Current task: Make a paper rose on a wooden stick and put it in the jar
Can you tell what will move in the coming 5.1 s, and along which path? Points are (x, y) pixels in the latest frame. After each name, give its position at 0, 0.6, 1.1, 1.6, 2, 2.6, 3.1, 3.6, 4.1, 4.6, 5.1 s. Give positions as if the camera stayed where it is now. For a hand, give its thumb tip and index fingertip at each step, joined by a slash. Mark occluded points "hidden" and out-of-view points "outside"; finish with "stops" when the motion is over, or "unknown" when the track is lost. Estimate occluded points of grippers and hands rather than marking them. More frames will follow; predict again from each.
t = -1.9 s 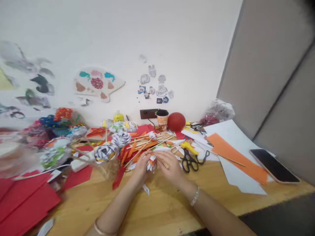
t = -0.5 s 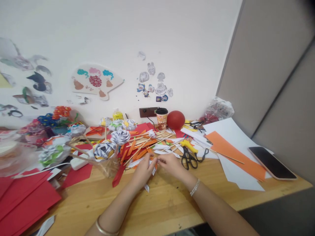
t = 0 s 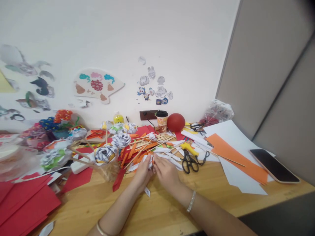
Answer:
white and orange paper rose: (151, 163) (152, 164) (153, 166) (153, 166) (152, 166) (153, 167) (157, 173) (157, 179) (157, 178) (155, 169) (155, 167)
left hand: (151, 155)/(154, 160) (149, 155)/(155, 164) (156, 158)/(157, 163) (157, 162)/(155, 161) (156, 165)/(156, 163) (156, 166)/(157, 164) (157, 165)/(158, 166) (157, 171)/(155, 172) (157, 170)/(154, 171) (156, 160)/(158, 164) (156, 162)/(157, 161)
right hand: (157, 166)/(151, 157) (157, 162)/(155, 158) (157, 162)/(155, 163) (158, 161)/(157, 165) (158, 161)/(157, 165) (157, 163)/(156, 166) (159, 165)/(161, 169) (157, 172)/(159, 175) (158, 170)/(156, 171) (158, 162)/(157, 163) (158, 162)/(155, 163)

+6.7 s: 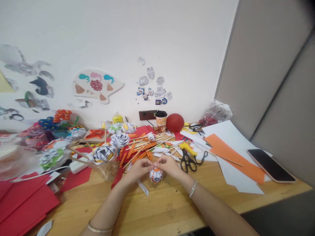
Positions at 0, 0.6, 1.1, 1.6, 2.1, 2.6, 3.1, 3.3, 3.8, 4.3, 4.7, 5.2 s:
white and orange paper rose: (157, 174) (156, 174) (153, 167) (149, 165) (150, 161) (151, 163) (153, 159) (153, 161) (144, 160) (143, 158) (145, 155) (142, 152)
yellow hot glue gun: (187, 147) (187, 147) (187, 147) (187, 147) (187, 147) (187, 147) (187, 147) (187, 147) (185, 146) (186, 144) (198, 131) (175, 142)
left hand: (155, 167)/(154, 169) (155, 166)/(154, 168) (154, 157)/(158, 162) (150, 155)/(152, 159) (153, 160)/(154, 155) (150, 160)/(156, 160) (150, 155)/(156, 155) (150, 157)/(154, 154) (142, 152)/(148, 155) (142, 152)/(147, 151) (140, 151)/(146, 148) (138, 149)/(143, 147)
right hand: (154, 165)/(157, 166) (156, 167)/(155, 169) (158, 160)/(154, 160) (155, 168)/(147, 161) (156, 163)/(158, 154) (155, 166)/(153, 155) (153, 167)/(153, 151) (155, 164)/(153, 153) (178, 147)/(180, 143) (187, 146)/(188, 143) (198, 134)/(197, 129) (173, 146)/(171, 150)

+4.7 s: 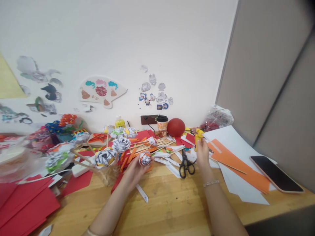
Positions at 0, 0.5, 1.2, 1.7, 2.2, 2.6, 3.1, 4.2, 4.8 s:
white and orange paper rose: (145, 159) (143, 157) (146, 159) (145, 159) (141, 157) (145, 159) (152, 166) stops
yellow hot glue gun: (199, 136) (175, 146) (169, 156) (169, 156) (171, 155) (177, 156) (182, 159) stops
left hand: (140, 155)/(146, 153) (138, 153)/(144, 151) (139, 155)/(145, 151) (139, 154)/(145, 150) (135, 154)/(140, 150) (139, 156)/(145, 154) (147, 161)/(153, 159) (150, 161)/(153, 152) (159, 179)/(154, 157)
right hand: (199, 139)/(198, 134) (174, 151)/(172, 155) (166, 160)/(164, 156) (166, 160)/(165, 156) (168, 158)/(170, 158) (178, 155)/(180, 154) (164, 160)/(158, 158) (152, 173)/(155, 160) (151, 173)/(156, 162)

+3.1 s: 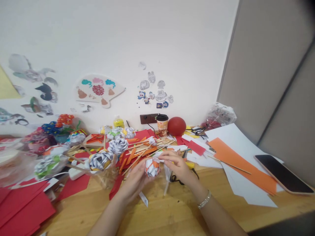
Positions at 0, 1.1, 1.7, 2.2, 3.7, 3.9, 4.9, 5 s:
white and orange paper rose: (152, 168) (154, 167) (154, 168) (148, 172) (152, 175) (151, 175) (148, 172) (149, 172)
left hand: (147, 163)/(153, 160) (150, 162)/(153, 153) (160, 181)/(155, 158) (157, 173)/(153, 163) (154, 178)/(156, 166) (154, 177)/(154, 166) (157, 173)/(154, 164) (157, 174)/(155, 164)
right hand: (165, 161)/(158, 160) (152, 175)/(155, 161) (151, 175)/(156, 163) (160, 168)/(153, 168) (158, 166)/(159, 173) (157, 165)/(156, 171) (157, 170)/(154, 170) (157, 170)/(155, 172)

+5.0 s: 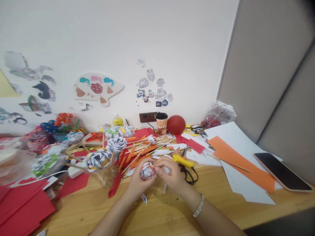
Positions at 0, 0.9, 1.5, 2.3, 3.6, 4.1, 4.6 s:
white and orange paper rose: (148, 170) (151, 173) (150, 173) (150, 174) (145, 167) (143, 166) (144, 162)
yellow hot glue gun: (182, 160) (182, 160) (182, 160) (182, 160) (176, 159) (181, 145) (177, 149)
left hand: (157, 173)/(154, 163) (157, 176)/(157, 164) (155, 177)/(153, 163) (152, 175)/(153, 163) (151, 168)/(149, 160) (150, 166)/(145, 156) (151, 164)/(147, 155)
right hand: (156, 169)/(154, 170) (159, 164)/(157, 171) (160, 163)/(158, 170) (158, 168)/(155, 170) (183, 161)/(181, 157) (178, 147)/(178, 143) (170, 149)/(171, 156)

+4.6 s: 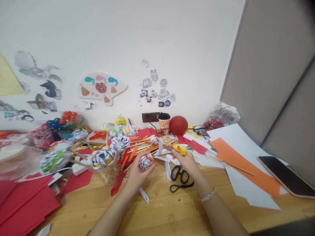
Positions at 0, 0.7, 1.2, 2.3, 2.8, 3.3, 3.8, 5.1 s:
yellow hot glue gun: (179, 149) (177, 151) (177, 152) (169, 161) (169, 161) (169, 160) (179, 154) (181, 160)
right hand: (172, 150)/(172, 156) (170, 149)/(169, 158) (170, 152)/(169, 152) (163, 163)/(166, 166) unknown

